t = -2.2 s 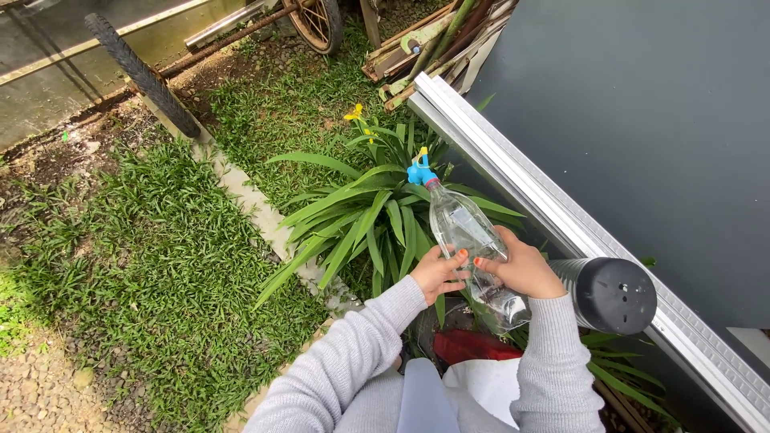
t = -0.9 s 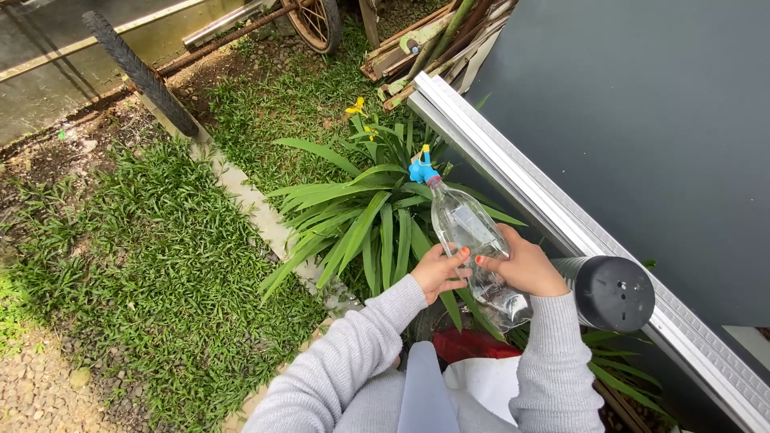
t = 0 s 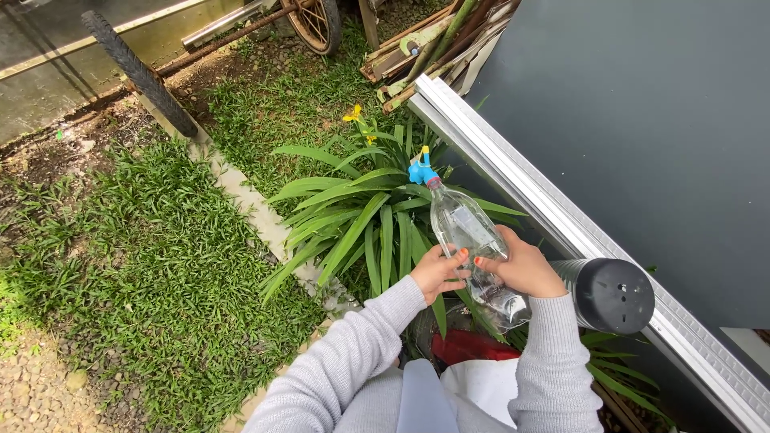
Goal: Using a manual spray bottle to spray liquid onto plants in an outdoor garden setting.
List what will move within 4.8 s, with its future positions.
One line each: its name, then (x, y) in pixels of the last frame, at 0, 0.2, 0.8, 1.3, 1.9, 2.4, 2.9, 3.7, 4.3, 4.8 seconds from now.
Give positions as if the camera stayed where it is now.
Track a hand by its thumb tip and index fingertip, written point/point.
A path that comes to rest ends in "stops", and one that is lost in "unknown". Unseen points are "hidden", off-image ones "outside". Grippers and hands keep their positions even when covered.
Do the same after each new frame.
clear plastic spray bottle with blue nozzle: (474, 249) (473, 250) (475, 250) (473, 253) (473, 255) (471, 252) (470, 252) (474, 254) (483, 259) (490, 263)
left hand: (467, 247)/(455, 250) (468, 249)/(456, 251) (468, 248)/(456, 250) (467, 251)/(455, 253) (467, 252)/(455, 255) (464, 250)/(454, 253) (464, 250)/(454, 254) (468, 252)/(458, 255) (477, 258)/(465, 260) (485, 262)/(472, 264)
right hand: (473, 263)/(495, 233) (473, 263)/(495, 233) (474, 263)/(497, 232) (474, 267)/(496, 237) (473, 266)/(496, 237) (470, 263)/(494, 235) (470, 263)/(494, 236) (474, 263)/(499, 237) (484, 270)/(509, 246) (491, 272)/(517, 250)

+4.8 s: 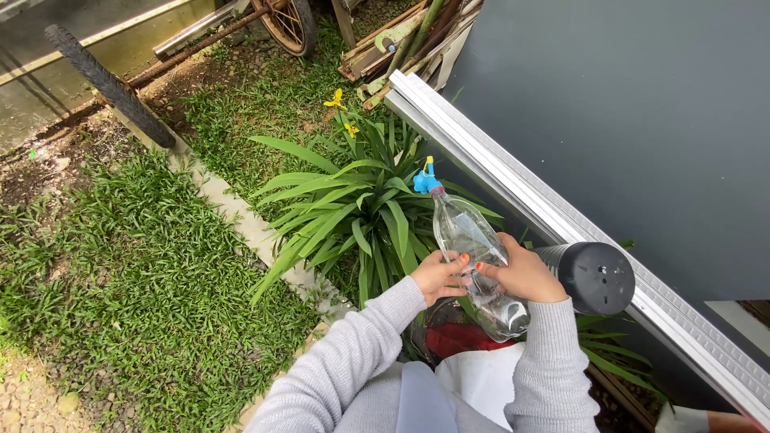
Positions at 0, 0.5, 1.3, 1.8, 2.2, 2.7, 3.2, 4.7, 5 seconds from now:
clear plastic spray bottle with blue nozzle: (474, 255) (474, 253) (453, 233) (456, 233) (460, 233) (464, 234) (468, 239) stops
left hand: (469, 253)/(458, 257) (469, 250)/(459, 255) (446, 234)/(437, 237) (449, 232)/(438, 236) (453, 232)/(445, 236) (457, 233)/(447, 237) stops
right hand: (474, 264)/(499, 240) (472, 262)/(498, 237) (452, 246)/(474, 216) (456, 247)/(478, 216) (459, 244)/(482, 215) (462, 247)/(487, 218) (468, 250)/(492, 222) stops

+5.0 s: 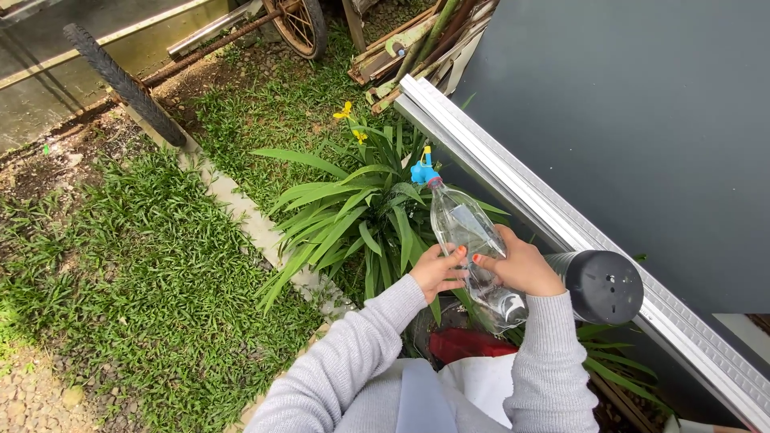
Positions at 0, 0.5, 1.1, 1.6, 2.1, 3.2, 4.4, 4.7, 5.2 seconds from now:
clear plastic spray bottle with blue nozzle: (473, 248) (471, 246) (473, 243) (473, 247) (473, 244) (471, 241) (477, 248) (485, 258) (499, 266)
left hand: (465, 244)/(454, 248) (465, 243)/(452, 248) (465, 241)/(452, 245) (465, 242)/(452, 246) (465, 241)/(452, 246) (464, 237)/(453, 242) (469, 245)/(456, 250) (478, 255)/(464, 260) (493, 265)/(476, 269)
right hand: (472, 257)/(496, 232) (471, 255)/(494, 230) (471, 253)/(498, 229) (471, 255)/(496, 231) (473, 252)/(496, 229) (470, 246)/(495, 224) (474, 255)/(501, 233) (485, 264)/(509, 244) (501, 277)/(526, 257)

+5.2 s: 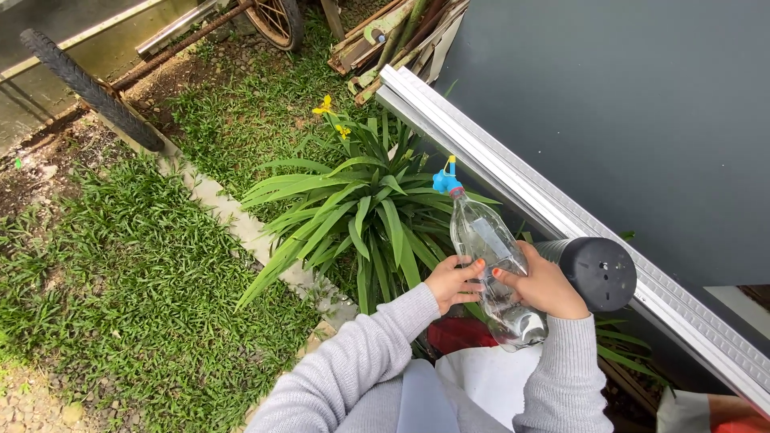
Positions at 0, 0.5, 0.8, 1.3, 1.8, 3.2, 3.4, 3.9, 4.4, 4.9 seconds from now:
clear plastic spray bottle with blue nozzle: (491, 260) (511, 274) (520, 287) (523, 289) (506, 276) (463, 254) (458, 255) (455, 250) stops
left hand: (484, 258)/(468, 262) (504, 272)/(487, 273) (512, 283)/(496, 285) (516, 285)/(498, 286) (500, 271)/(484, 276) (455, 251)/(443, 257) (452, 251)/(441, 256) (445, 247)/(435, 252) stops
right hand: (492, 273)/(517, 249) (515, 287)/(540, 265) (524, 296)/(550, 275) (528, 296)/(557, 279) (512, 285)/(535, 262) (465, 265)/(485, 237) (460, 264)/(482, 236) (452, 262)/(475, 233) stops

